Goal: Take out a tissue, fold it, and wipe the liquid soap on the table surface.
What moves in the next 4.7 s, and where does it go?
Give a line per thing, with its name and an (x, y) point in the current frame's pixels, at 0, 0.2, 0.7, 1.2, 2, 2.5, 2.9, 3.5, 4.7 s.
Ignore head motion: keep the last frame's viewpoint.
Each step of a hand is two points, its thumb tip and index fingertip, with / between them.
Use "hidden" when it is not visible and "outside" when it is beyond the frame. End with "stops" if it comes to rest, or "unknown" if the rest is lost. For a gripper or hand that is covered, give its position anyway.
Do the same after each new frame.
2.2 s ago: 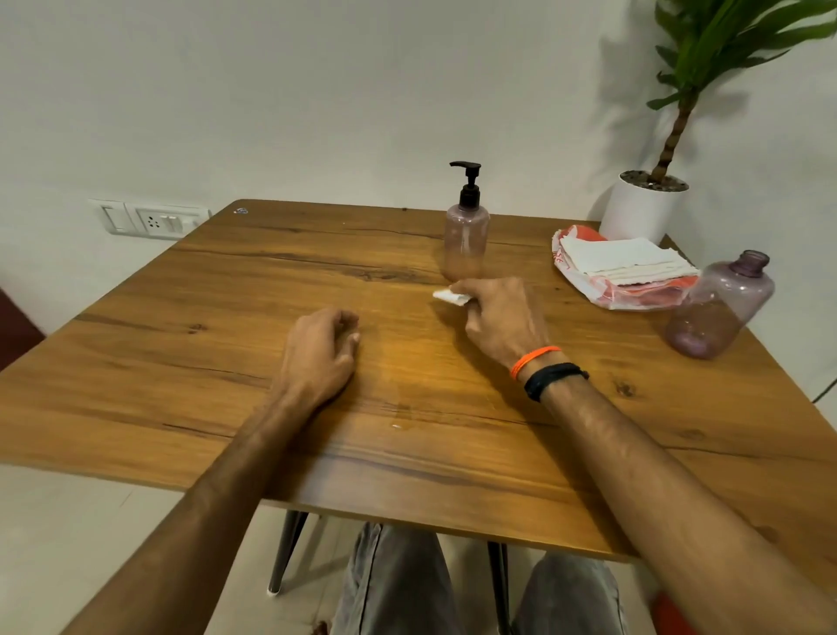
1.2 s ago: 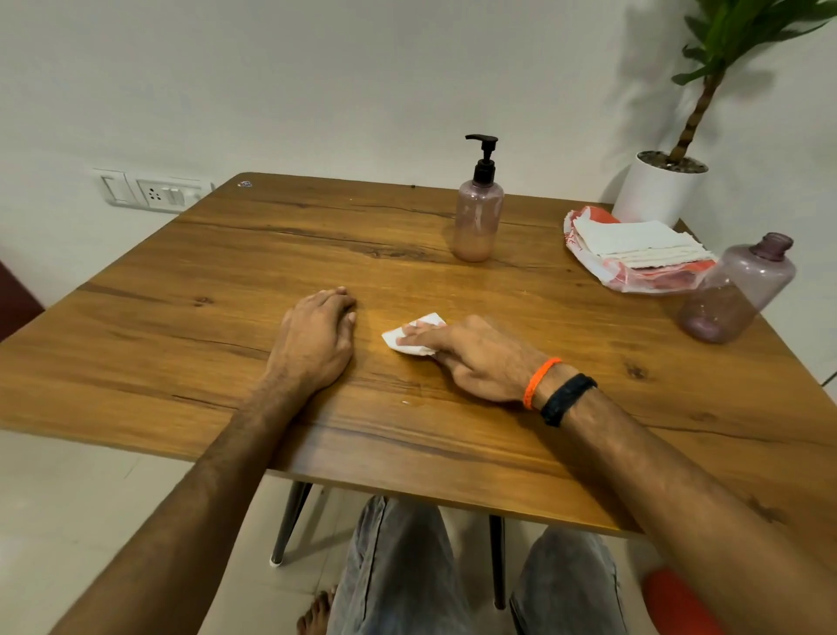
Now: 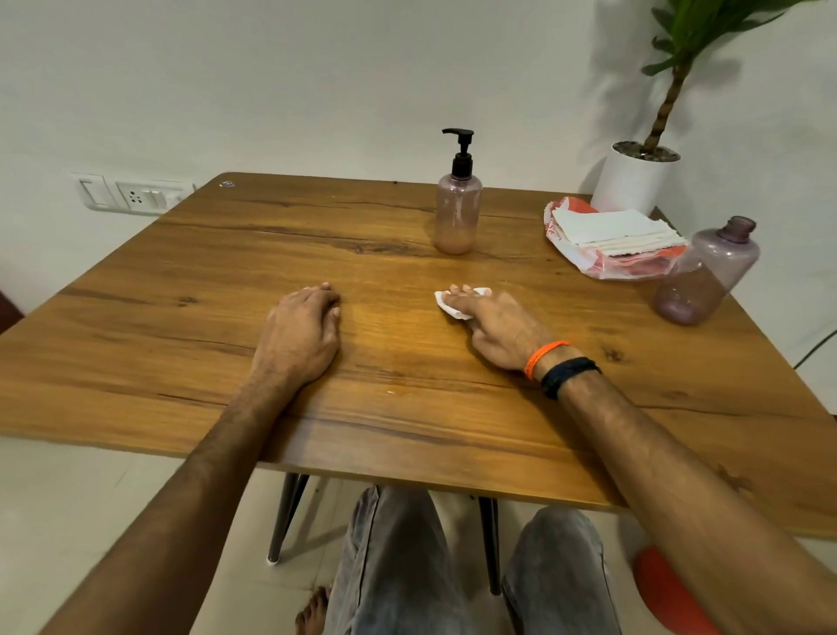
folded white tissue: (459, 302) (434, 317) (386, 366) (384, 368) (450, 351) (434, 330) (405, 337) (375, 394) (444, 367)
right hand: (481, 321)/(444, 286) (442, 344)/(417, 302) (403, 387)/(368, 358) (404, 389)/(366, 365) (504, 362)/(447, 348) (454, 363)/(413, 317) (442, 348)/(400, 321) (428, 415)/(362, 406) (467, 407)/(427, 355)

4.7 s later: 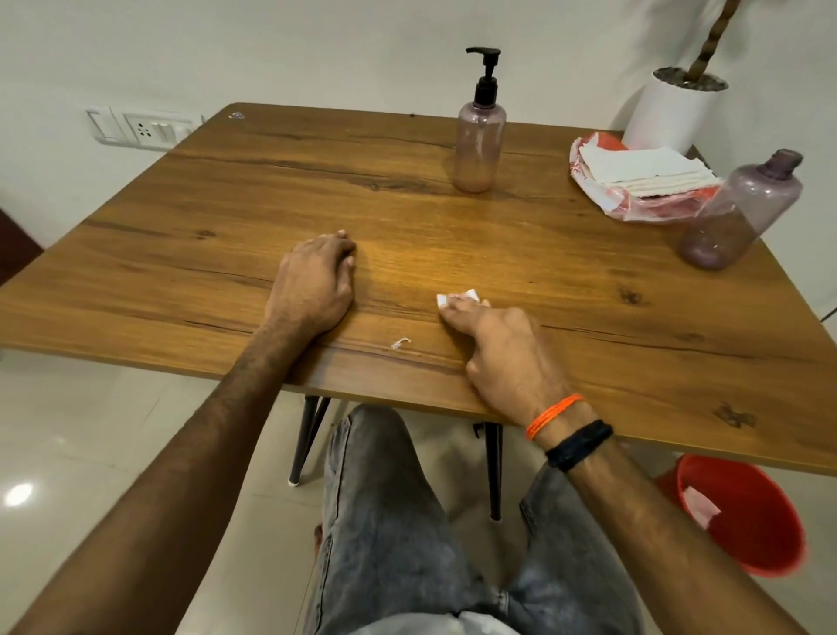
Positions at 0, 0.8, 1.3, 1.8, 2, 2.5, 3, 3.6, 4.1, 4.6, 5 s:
folded white tissue: (458, 301) (382, 304) (356, 336) (378, 349) (375, 352) (389, 367) (369, 307) (359, 300) (357, 313) (347, 349) (338, 397)
left hand: (351, 261)/(351, 241) (348, 261)/(350, 243) (348, 261)/(350, 243) (347, 258)/(349, 240) (347, 258)/(349, 240) (348, 260)/(348, 240) (346, 260)/(350, 241) (329, 270)/(337, 249) stops
right hand: (478, 340)/(440, 290) (428, 331)/(371, 310) (406, 342)/(355, 333) (417, 339)/(353, 339) (395, 357)/(349, 348) (429, 358)/(390, 364) (404, 324)/(358, 313) (393, 318)/(350, 309) (397, 321)/(356, 311) (397, 349)/(354, 344) (381, 397)/(337, 408)

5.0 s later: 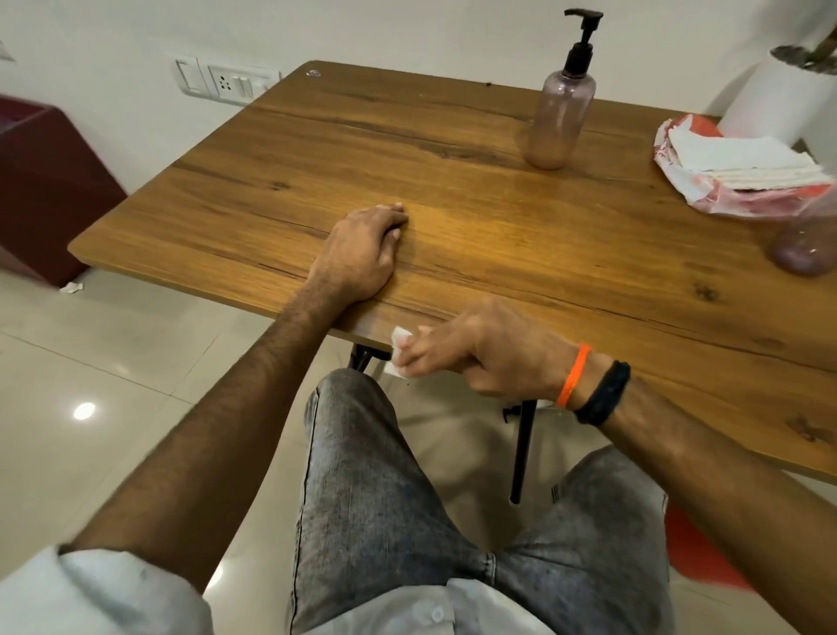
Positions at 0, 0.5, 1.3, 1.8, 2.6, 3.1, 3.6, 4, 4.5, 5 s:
folded white tissue: (398, 351) (379, 321) (468, 308) (487, 345) (427, 331) (362, 317) (423, 279) (386, 345) (365, 315) hidden
left hand: (397, 232)/(405, 214) (397, 230)/(406, 213) (396, 231)/(405, 211) (397, 231)/(405, 211) (379, 235)/(393, 216) (364, 235)/(379, 217) (365, 236)/(380, 219) (363, 235)/(378, 218) (363, 234)/(377, 216) (375, 227)/(385, 209)
right hand: (438, 358)/(397, 361) (410, 336)/(375, 339) (511, 328)/(468, 308) (534, 384)/(495, 339) (454, 372)/(421, 349) (375, 347)/(347, 312) (445, 289)/(415, 267) (430, 350)/(389, 343) (408, 335)/(366, 328) (499, 218)/(466, 201)

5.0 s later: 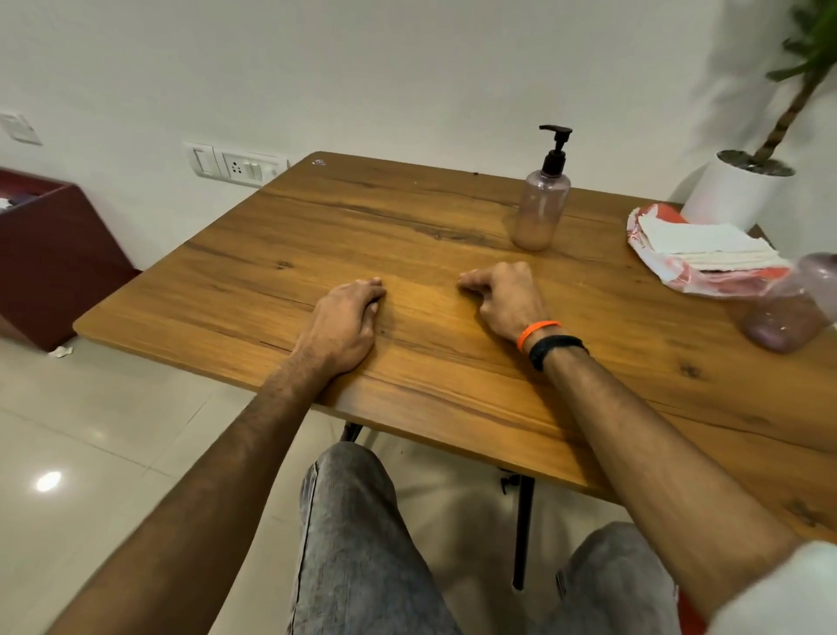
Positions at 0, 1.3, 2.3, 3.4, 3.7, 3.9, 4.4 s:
folded white tissue: hidden hidden (481, 273) (469, 315) (527, 283) (460, 347) (546, 288)
left hand: (374, 306)/(384, 288) (375, 304)/(384, 284) (405, 298)/(414, 282) stops
right hand: (491, 296)/(460, 280) (486, 278)/(453, 263) (499, 301)/(467, 284) (514, 337)/(474, 319) (547, 313)/(513, 289) (489, 383)/(451, 361) (567, 315)/(537, 294)

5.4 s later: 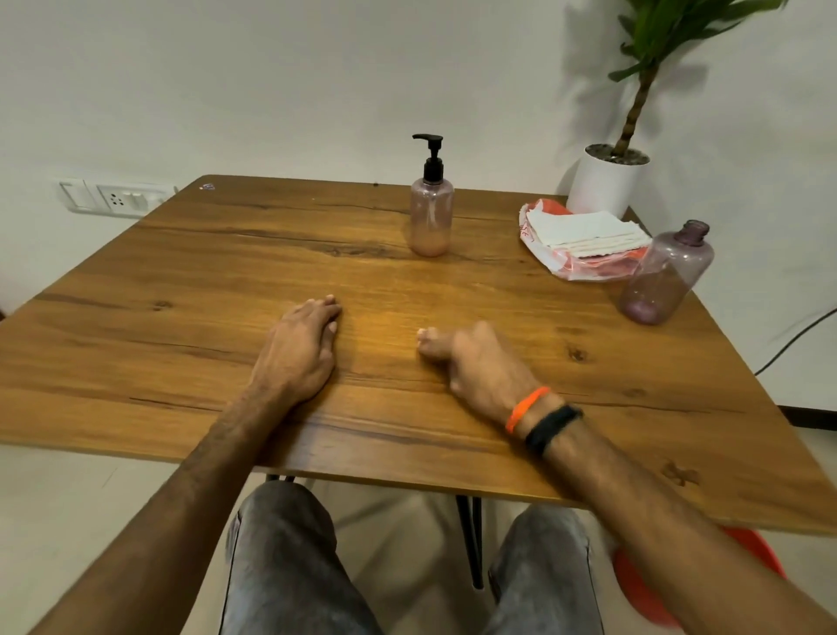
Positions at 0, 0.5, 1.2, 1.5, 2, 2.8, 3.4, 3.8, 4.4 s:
folded white tissue: (422, 334) (474, 292) hidden hidden hidden hidden hidden hidden hidden
left hand: (329, 327)/(338, 310) (331, 327)/(340, 308) (332, 328)/(341, 308) (332, 327)/(341, 307) (334, 325)/(342, 306) (333, 324)/(341, 304) (331, 324)/(338, 303) (316, 322)/(324, 307) (296, 329)/(304, 310)
right hand: (455, 363)/(414, 342) (502, 304)/(472, 286) (495, 296)/(472, 276) (455, 317)/(426, 296) (459, 282)/(431, 270) (409, 279)/(384, 268) (377, 303)/(343, 298) (405, 303)/(376, 291) (389, 307)/(353, 295)

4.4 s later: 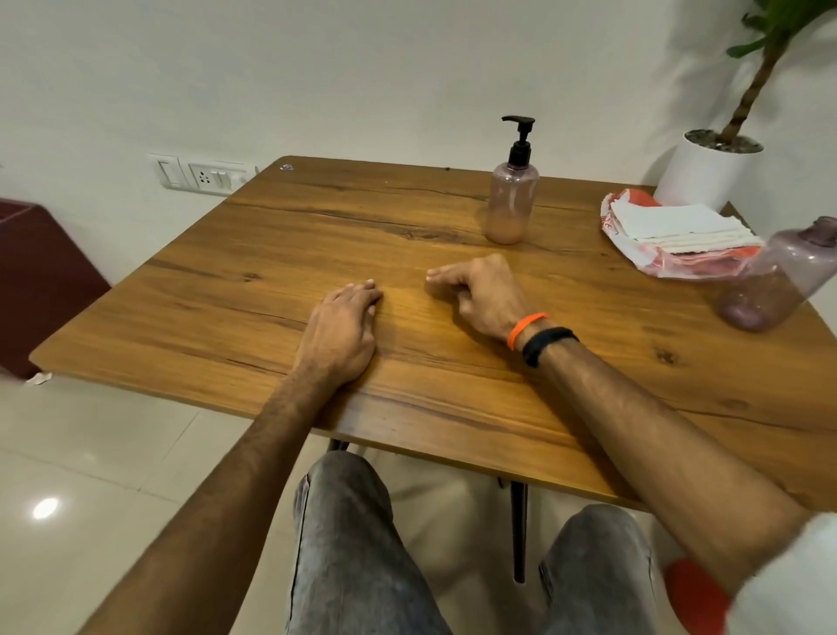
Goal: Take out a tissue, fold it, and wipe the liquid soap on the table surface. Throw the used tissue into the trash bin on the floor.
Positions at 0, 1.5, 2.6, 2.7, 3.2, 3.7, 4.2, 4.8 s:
folded white tissue: hidden (523, 299) (440, 371) (469, 360) (478, 334) (510, 312) (597, 300) outside
left hand: (373, 308)/(381, 290) (374, 309)/(381, 288) (375, 312)/(381, 293) (375, 311)/(381, 292) (374, 310)/(380, 288) (513, 310)/(500, 288) (595, 301)/(592, 289) outside
right hand: (466, 293)/(430, 279) (551, 326)/(515, 305) (471, 389)/(443, 368) (480, 362)/(466, 339) (488, 336)/(481, 318) (515, 319)/(509, 302) (602, 309)/(601, 288) outside

